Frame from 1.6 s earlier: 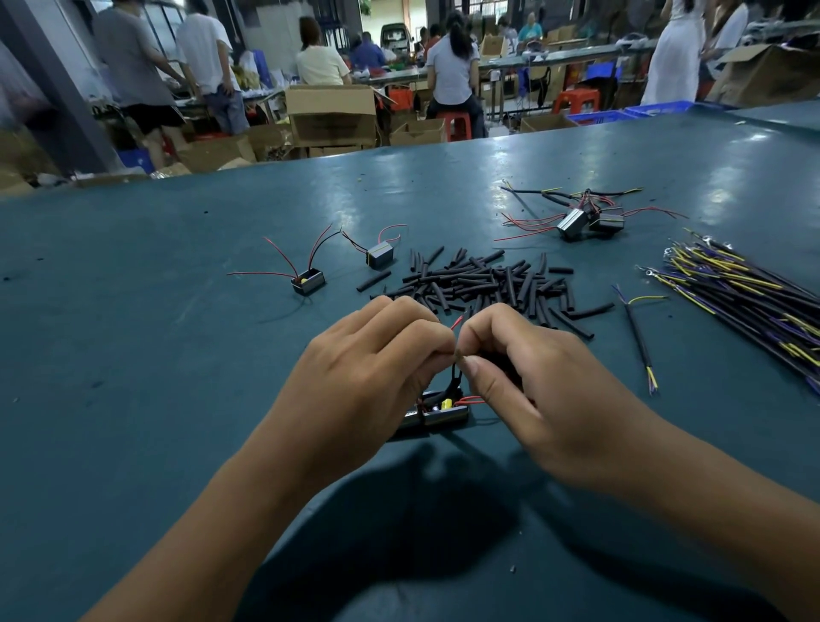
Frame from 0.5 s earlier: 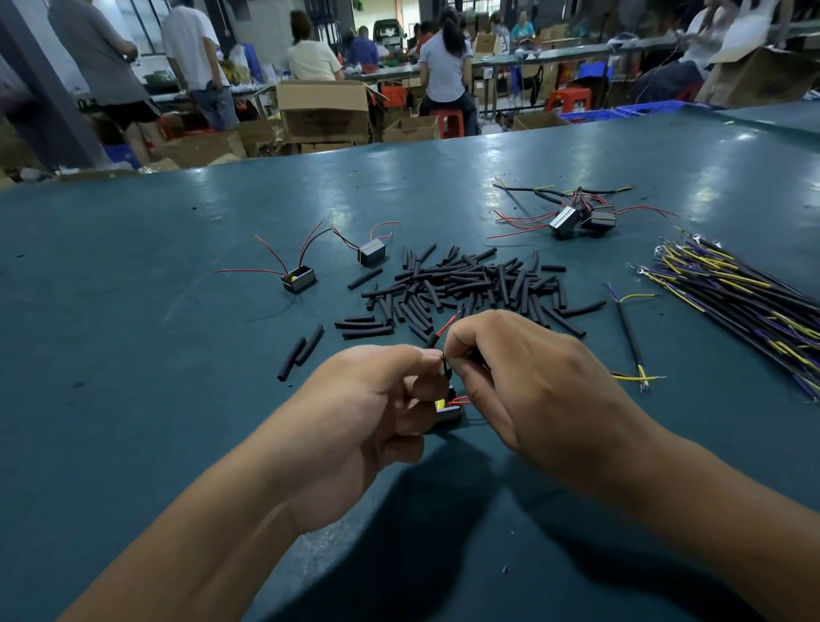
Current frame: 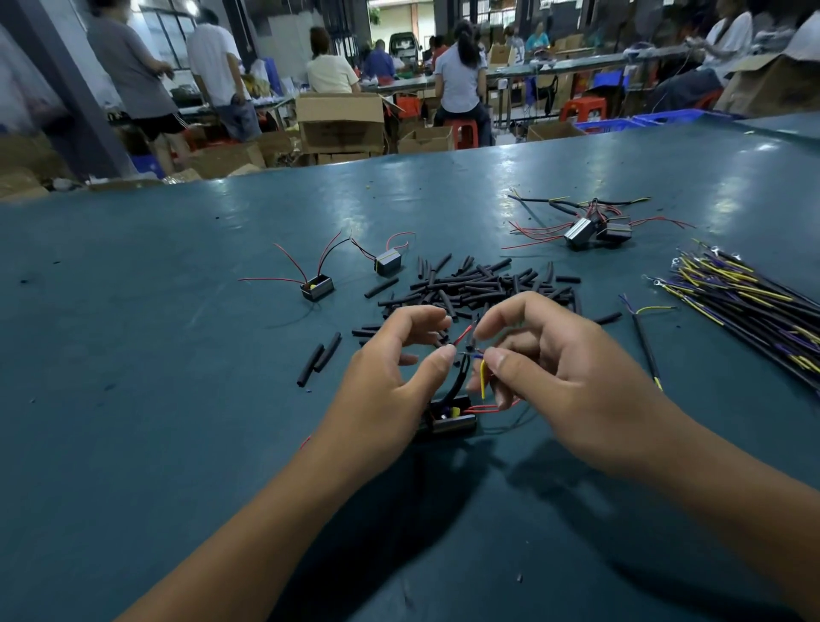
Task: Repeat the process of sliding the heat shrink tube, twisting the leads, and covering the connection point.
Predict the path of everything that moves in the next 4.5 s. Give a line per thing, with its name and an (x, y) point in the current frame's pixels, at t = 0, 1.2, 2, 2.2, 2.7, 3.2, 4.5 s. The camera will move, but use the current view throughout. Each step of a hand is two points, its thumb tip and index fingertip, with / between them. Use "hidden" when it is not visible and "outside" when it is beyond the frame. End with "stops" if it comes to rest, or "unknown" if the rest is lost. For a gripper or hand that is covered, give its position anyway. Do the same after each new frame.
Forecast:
black driver module assembly with red wires: (448, 418) (445, 437) (449, 438) (448, 439) (443, 436) stops
black cable with yellow and purple leads: (487, 359) (563, 456) (555, 444) (556, 444) (550, 433) (545, 431) (609, 497)
left hand: (450, 347)/(451, 321) (483, 368)/(465, 377) (463, 364)/(488, 360) (465, 361)/(473, 368) (464, 356)/(462, 362) (466, 362)/(465, 364) (464, 379)/(467, 376)
right hand: (487, 354)/(476, 342) (481, 372)/(503, 383) (475, 361)/(490, 366) (474, 361)/(488, 366) (480, 351)/(466, 368) (474, 360)/(473, 364) (466, 362)/(471, 374)

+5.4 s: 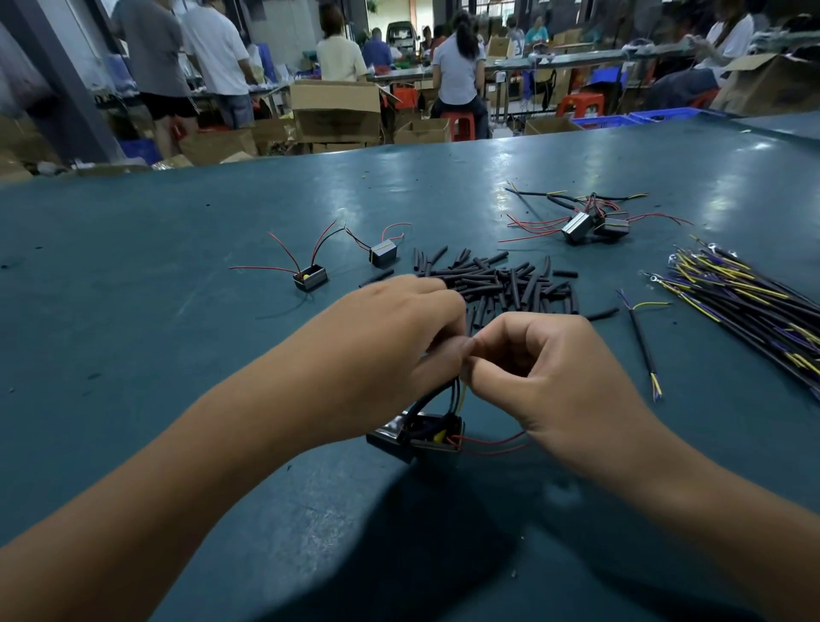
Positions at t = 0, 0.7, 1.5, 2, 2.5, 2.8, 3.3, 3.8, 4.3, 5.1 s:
left hand: (474, 341)/(446, 355) (434, 348)/(447, 335) (459, 351)/(443, 361) (436, 356)/(450, 346) (453, 342)/(444, 354) (462, 361)/(446, 375) (453, 366)/(433, 387) (433, 327)/(434, 352) (465, 353)/(447, 375) (443, 347)/(448, 351)
right hand: (453, 364)/(466, 376) (457, 369)/(469, 381) (453, 372)/(467, 383) (455, 373)/(470, 383) (456, 388)/(462, 394) (458, 385)/(465, 389) (458, 382)/(462, 389) (452, 385)/(464, 391) (458, 379)/(462, 385) (462, 383)/(473, 392)

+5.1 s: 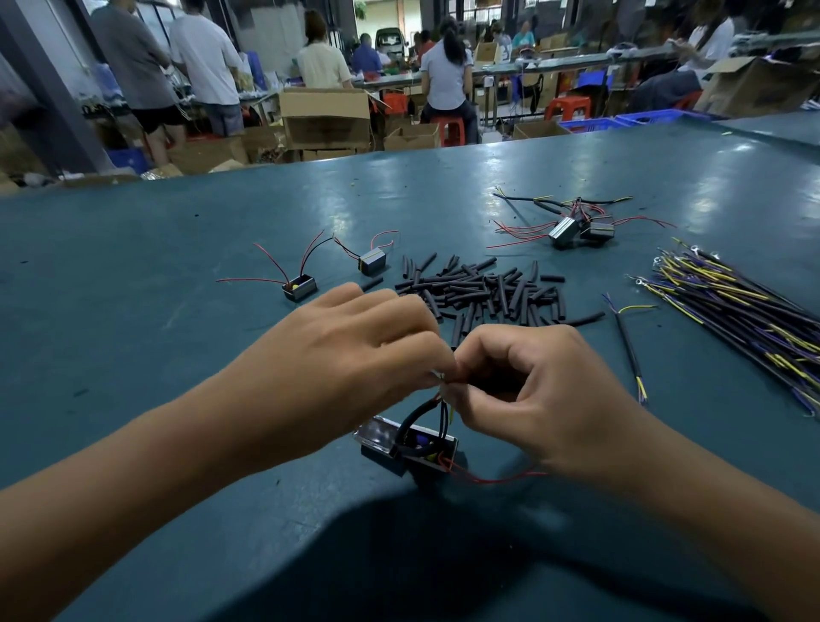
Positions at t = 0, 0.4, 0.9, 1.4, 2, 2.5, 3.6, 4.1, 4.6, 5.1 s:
black driver module assembly with red wires: (413, 442) (413, 448) (413, 442) (439, 442) (418, 454) (414, 452) (409, 456) (408, 452) (407, 457) (414, 458)
black cable with yellow and purple leads: hidden hidden (505, 367) (482, 359) (504, 366) (503, 370) (499, 376) (503, 373) stops
left hand: (427, 359)/(433, 362) (418, 362)/(431, 376) (441, 355)/(428, 373) (455, 405)/(439, 415) (426, 404)/(429, 409) (444, 392)/(454, 390) (437, 400)/(437, 403) (424, 385)/(422, 388) (428, 393)/(425, 392) (430, 381)/(422, 385)
right hand: (447, 394)/(456, 404) (444, 401)/(459, 410) (445, 374)/(464, 384) (467, 354)/(473, 348) (460, 372)/(468, 361) (460, 385)/(460, 380) (455, 386)/(454, 375) (459, 382)/(455, 373) (455, 385)/(451, 379) (460, 380)/(455, 372)

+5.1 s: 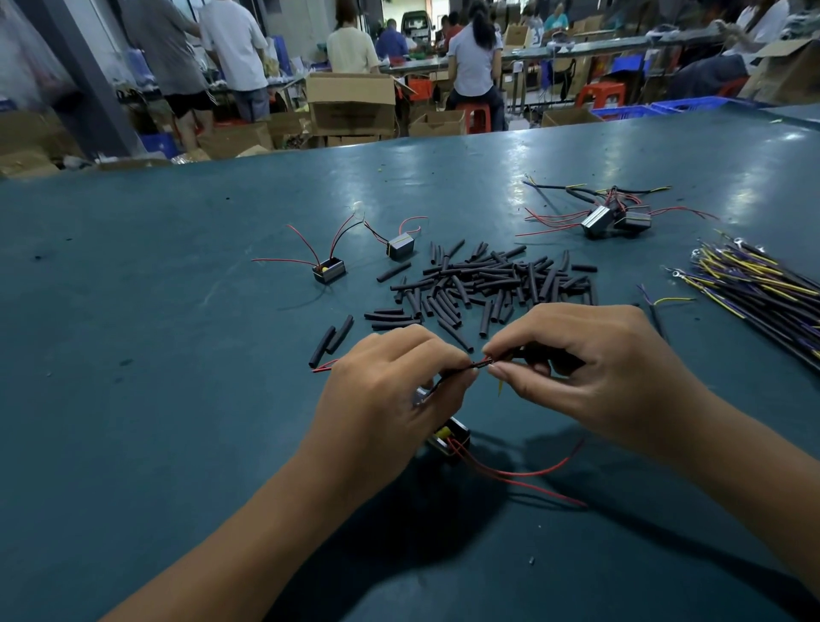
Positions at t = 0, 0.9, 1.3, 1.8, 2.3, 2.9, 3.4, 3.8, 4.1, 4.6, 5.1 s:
black driver module assembly with red wires: (448, 436) (446, 438) (443, 434) (441, 440) (441, 437) (441, 434) (436, 443) (436, 448) (437, 450) (429, 450) (428, 453)
left hand: (465, 362)/(457, 366) (472, 406)/(447, 378) (468, 378)/(462, 371) (483, 377)/(470, 375) (469, 384)/(467, 373) (471, 373)/(470, 361) (474, 369)/(471, 369) (475, 372)/(464, 366) (474, 371)/(473, 369) (478, 373)/(466, 365) (465, 376)/(462, 367)
right hand: (496, 362)/(491, 354) (497, 361)/(495, 359) (500, 361)/(499, 360) (495, 363)/(498, 361) (498, 357)/(500, 358) (503, 356)/(494, 334) (505, 350)/(487, 322) (503, 354)/(486, 328) (499, 351)/(490, 334) (501, 358)/(497, 372) (512, 362)/(500, 364)

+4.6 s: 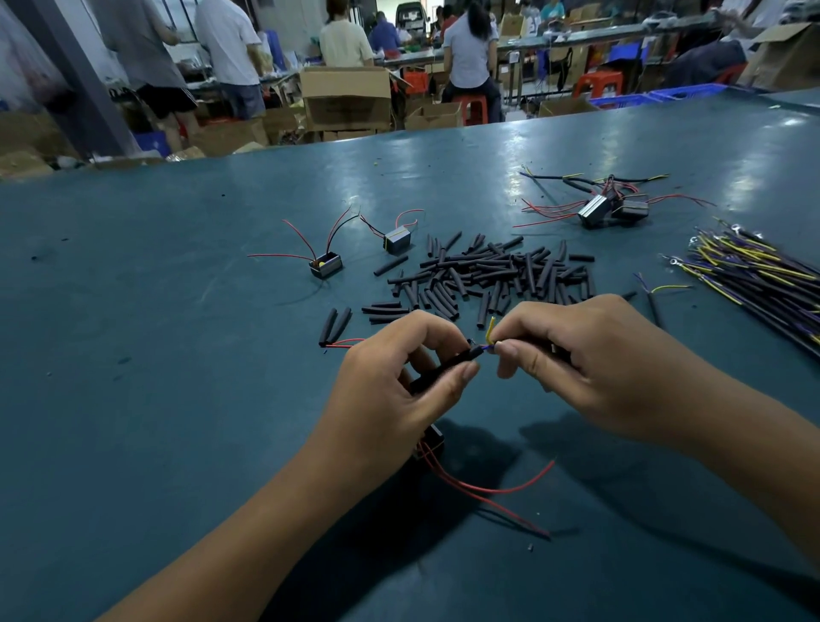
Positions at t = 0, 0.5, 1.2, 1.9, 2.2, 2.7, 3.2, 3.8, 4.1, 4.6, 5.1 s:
black cable with yellow and purple leads: (548, 346) (553, 347) (541, 362) (541, 358) (542, 354) (541, 355) (540, 353) (537, 366) (536, 363) (539, 356) (537, 352)
left hand: (476, 363)/(464, 356) (462, 367)/(460, 358) (446, 368)/(462, 354) (466, 386)/(468, 377) (463, 376)/(462, 377) (482, 373)/(481, 387) (475, 364)/(481, 382) (455, 397)/(449, 386) (456, 391)/(458, 380) (471, 384)/(483, 358) (464, 377)/(480, 363)
right hand: (499, 348)/(495, 362) (509, 352)/(498, 353) (485, 382)/(502, 379) (492, 365)/(499, 370) (493, 362)/(491, 369) (492, 373)/(486, 372) (491, 371)/(488, 369) (491, 377)/(494, 379) (492, 380)/(492, 380) (496, 372)/(500, 374) (502, 362)/(499, 367)

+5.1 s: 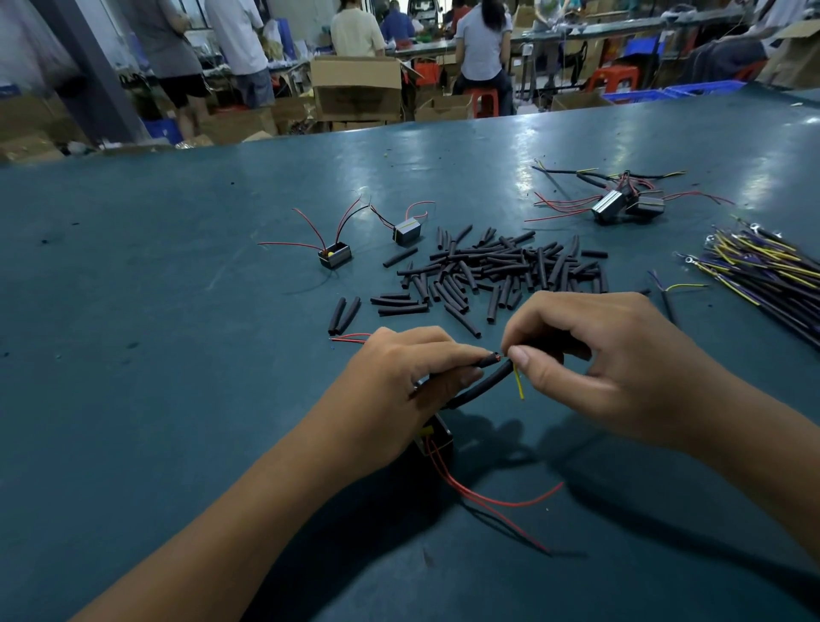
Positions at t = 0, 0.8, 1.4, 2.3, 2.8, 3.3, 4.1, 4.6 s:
black driver module assembly with red wires: (433, 436) (428, 439) (435, 445) (411, 456) (425, 424) (432, 428) (477, 424) (565, 269)
black cable with yellow and purple leads: (551, 344) (557, 346) (564, 339) (546, 331) (533, 290) (478, 265) (520, 256) (634, 82)
left hand: (474, 368)/(491, 354) (472, 353)/(475, 368) (487, 359)/(493, 344) (479, 360)/(465, 370) (477, 337)/(466, 341) (463, 322)/(442, 341) (430, 323)/(456, 319) (422, 326)/(441, 326)
right hand: (514, 354)/(511, 358) (514, 358)/(509, 354) (511, 346)/(517, 344) (502, 332)/(508, 326) (475, 339)/(460, 352) (506, 306)/(499, 331) (517, 311)/(530, 338) (620, 134)/(622, 161)

